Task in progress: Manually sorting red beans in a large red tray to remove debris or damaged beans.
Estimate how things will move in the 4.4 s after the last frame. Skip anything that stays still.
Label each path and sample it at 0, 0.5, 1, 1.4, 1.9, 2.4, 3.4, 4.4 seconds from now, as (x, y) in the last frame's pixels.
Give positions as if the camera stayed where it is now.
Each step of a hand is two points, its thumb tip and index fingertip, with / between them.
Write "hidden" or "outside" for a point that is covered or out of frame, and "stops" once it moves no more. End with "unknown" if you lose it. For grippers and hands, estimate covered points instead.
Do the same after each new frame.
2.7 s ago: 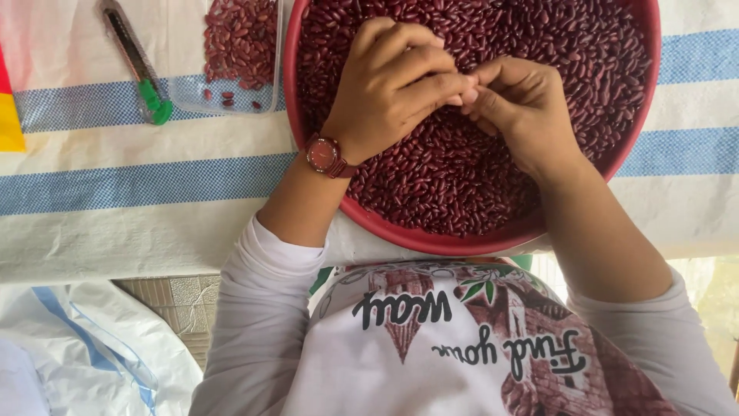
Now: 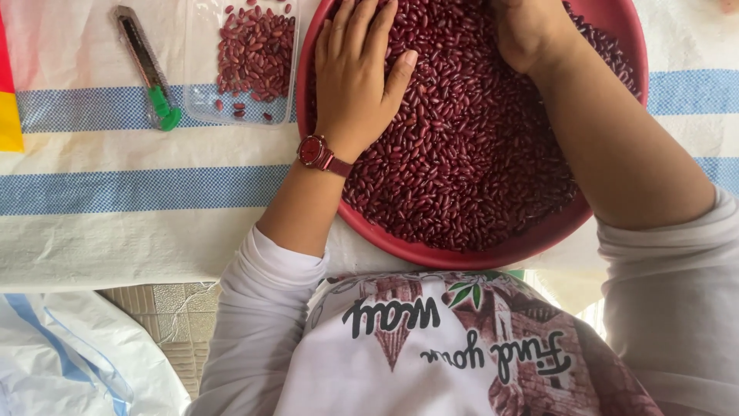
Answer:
pile of red beans: (473, 121) (477, 129) (484, 120) (487, 111) (491, 100) (492, 98) (474, 115) (466, 120)
left hand: (411, 52)/(393, 1) (404, 53)/(401, 9) (410, 53)/(402, 14) (409, 54)/(403, 16) (410, 54)/(406, 16) (411, 54)/(406, 16) (413, 54)/(407, 15) (384, 45)/outside

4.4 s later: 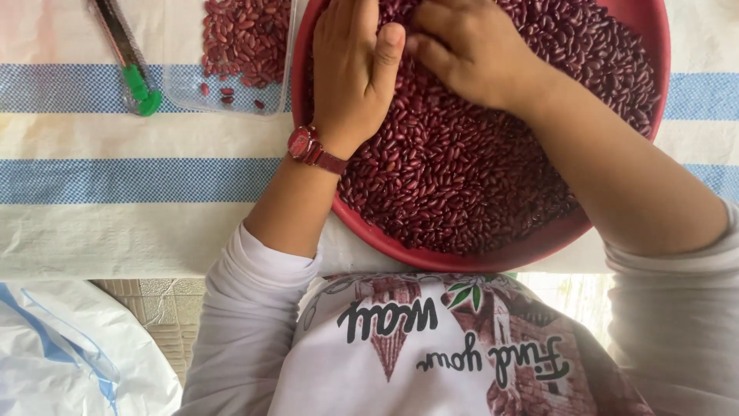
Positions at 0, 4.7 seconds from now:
left hand: (394, 33)/outside (363, 28)/(356, 66)
right hand: (409, 34)/(422, 37) (431, 211)/(421, 162)

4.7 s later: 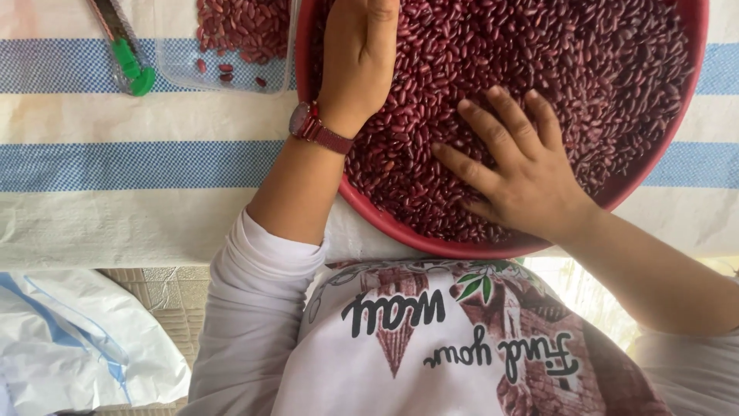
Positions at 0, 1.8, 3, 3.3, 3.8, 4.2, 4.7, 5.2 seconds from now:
pile of red beans: (497, 92) (498, 94) (506, 82) (505, 78) (509, 95) (507, 80) stops
right hand: (446, 197)/(439, 146) (535, 42)/(499, 9) (430, 149)/(427, 152) (376, 146)/(375, 159) unknown

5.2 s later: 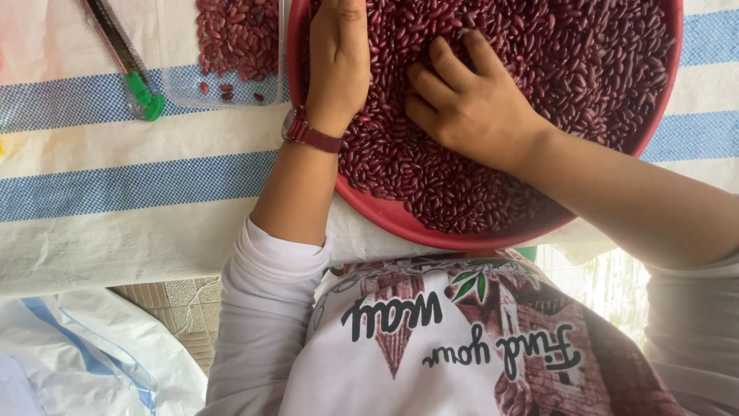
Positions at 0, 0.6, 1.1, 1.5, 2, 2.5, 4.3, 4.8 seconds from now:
pile of red beans: (491, 81) (483, 79) (481, 83) (516, 65) (516, 65) (516, 65) (506, 66) (496, 69)
single red bean: hidden hidden (501, 22) (485, 40) (478, 61) hidden hidden hidden
left hand: outside/(364, 21) outside unknown
right hand: (418, 84)/(418, 91) (453, 94)/(444, 70) (512, 16)/(508, 15) (488, 43)/(495, 38) (475, 73)/(464, 62) outside outside outside

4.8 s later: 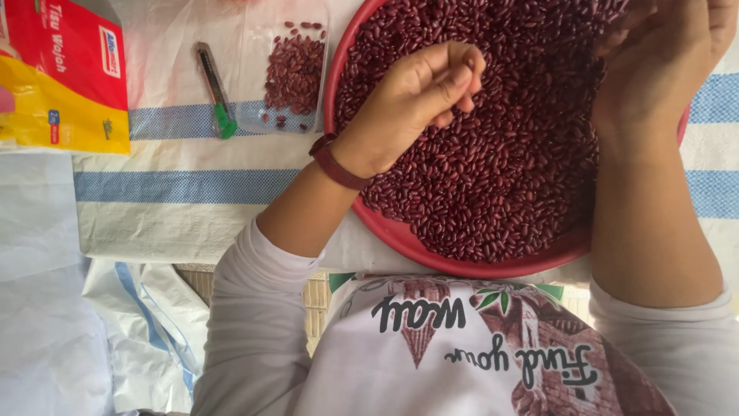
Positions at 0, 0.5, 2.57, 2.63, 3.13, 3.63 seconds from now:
pile of red beans: (502, 116) (493, 115) (493, 113) (489, 114) (481, 119) (487, 120)
left hand: (470, 72)/(481, 72) (300, 55)/(291, 70) unknown
right hand: outside/(671, 0) (668, 14)/(653, 23) (650, 9)/outside (649, 19)/outside (672, 4)/(628, 23) outside/(648, 2)

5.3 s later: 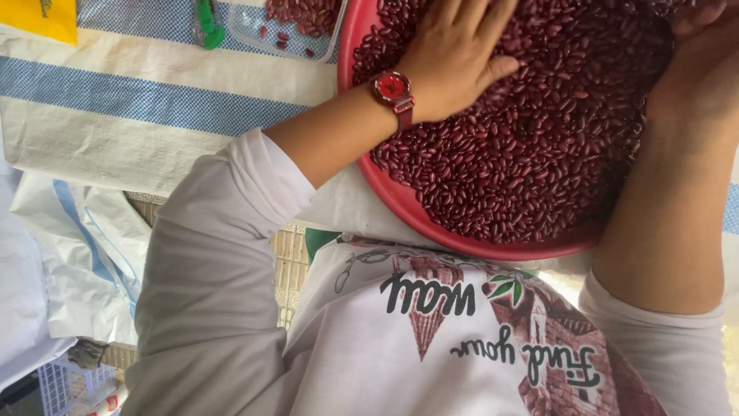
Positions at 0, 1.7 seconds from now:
left hand: (523, 58)/outside (481, 114)/(452, 45)

